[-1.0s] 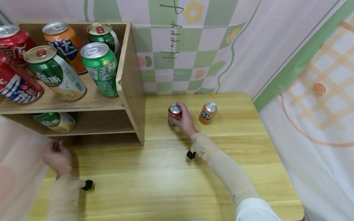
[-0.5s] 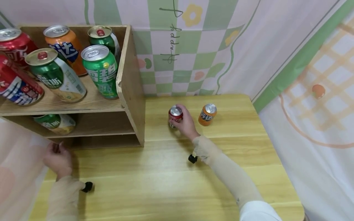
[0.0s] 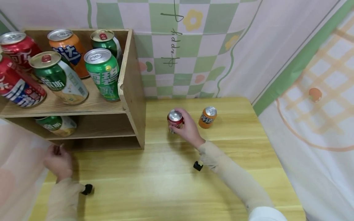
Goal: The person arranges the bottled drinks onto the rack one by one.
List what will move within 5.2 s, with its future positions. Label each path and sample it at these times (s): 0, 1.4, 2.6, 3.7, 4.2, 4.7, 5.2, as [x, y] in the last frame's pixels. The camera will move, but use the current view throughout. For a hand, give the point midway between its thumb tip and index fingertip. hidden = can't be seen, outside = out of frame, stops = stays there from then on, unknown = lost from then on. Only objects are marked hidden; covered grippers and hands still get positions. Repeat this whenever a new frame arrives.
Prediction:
red cola can: [175, 121] [145, 144] [94, 130] [86, 123] [84, 122] stops
right hand: [179, 118] [146, 145] [96, 129] [92, 123] [87, 121] stops

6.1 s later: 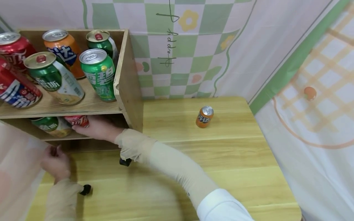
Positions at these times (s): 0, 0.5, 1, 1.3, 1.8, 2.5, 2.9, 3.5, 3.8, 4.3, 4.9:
right hand: [82, 120] [97, 128] [119, 139] [139, 139] [187, 119] [221, 103] [217, 107] [212, 112] [212, 113] [212, 113] [210, 115]

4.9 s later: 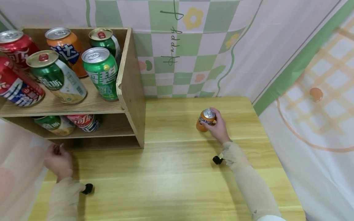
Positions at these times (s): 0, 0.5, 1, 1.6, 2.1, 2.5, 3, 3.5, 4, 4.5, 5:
orange Fanta can: [205, 120] [203, 120] [197, 120] [186, 128] [170, 138] [148, 145] [121, 145] [109, 140] [107, 130] [107, 123] [110, 120]
right hand: [214, 115] [210, 115] [203, 115] [190, 124] [174, 134] [152, 142] [123, 143] [112, 134] [111, 127] [113, 118] [115, 112]

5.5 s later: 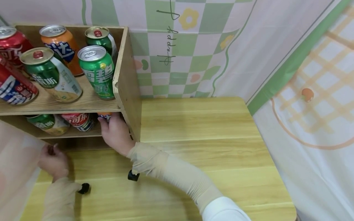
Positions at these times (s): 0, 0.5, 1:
right hand: [111, 111] [111, 125] [120, 138]

